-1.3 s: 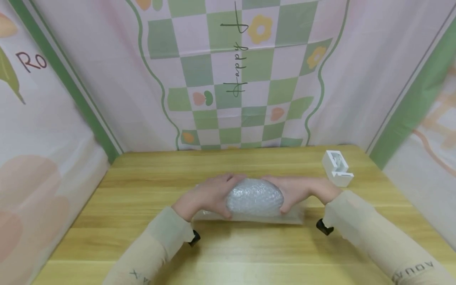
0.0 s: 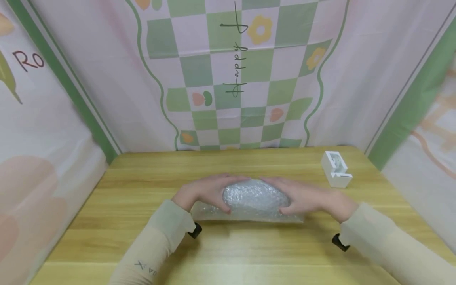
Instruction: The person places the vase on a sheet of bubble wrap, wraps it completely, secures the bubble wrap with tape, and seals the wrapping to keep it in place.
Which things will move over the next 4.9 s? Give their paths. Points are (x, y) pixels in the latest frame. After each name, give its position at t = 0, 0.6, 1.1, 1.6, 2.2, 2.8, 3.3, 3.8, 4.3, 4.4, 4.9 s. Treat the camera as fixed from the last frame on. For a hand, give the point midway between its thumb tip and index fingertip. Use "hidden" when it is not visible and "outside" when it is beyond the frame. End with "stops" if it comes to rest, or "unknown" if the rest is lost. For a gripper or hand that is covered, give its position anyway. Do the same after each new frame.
right hand: (279, 193) (277, 198) (276, 198) (274, 202) (274, 201) (273, 199) (272, 194) (274, 192) (275, 191) stops

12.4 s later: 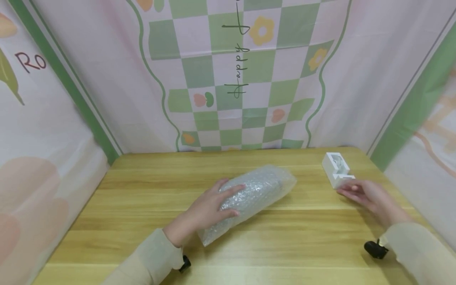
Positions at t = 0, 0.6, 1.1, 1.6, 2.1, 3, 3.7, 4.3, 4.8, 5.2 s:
piece of clear tape: hidden hidden hidden (341, 182) (340, 180) (303, 181) (264, 195) (260, 195) stops
right hand: (354, 183) (355, 183) (354, 186) (352, 184) (349, 179) (314, 181) (274, 197) (270, 197) stops

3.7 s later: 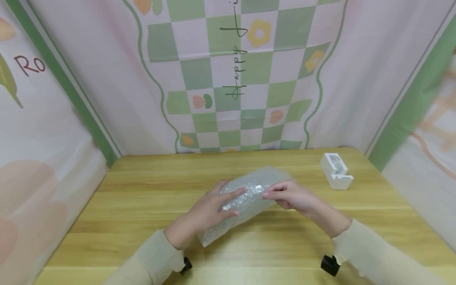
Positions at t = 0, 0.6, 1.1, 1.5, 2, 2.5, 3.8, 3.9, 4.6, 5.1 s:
right hand: (273, 198) (269, 198) (269, 199) (270, 200) (270, 199) (271, 202) (270, 201) (267, 198) (263, 192) (271, 195)

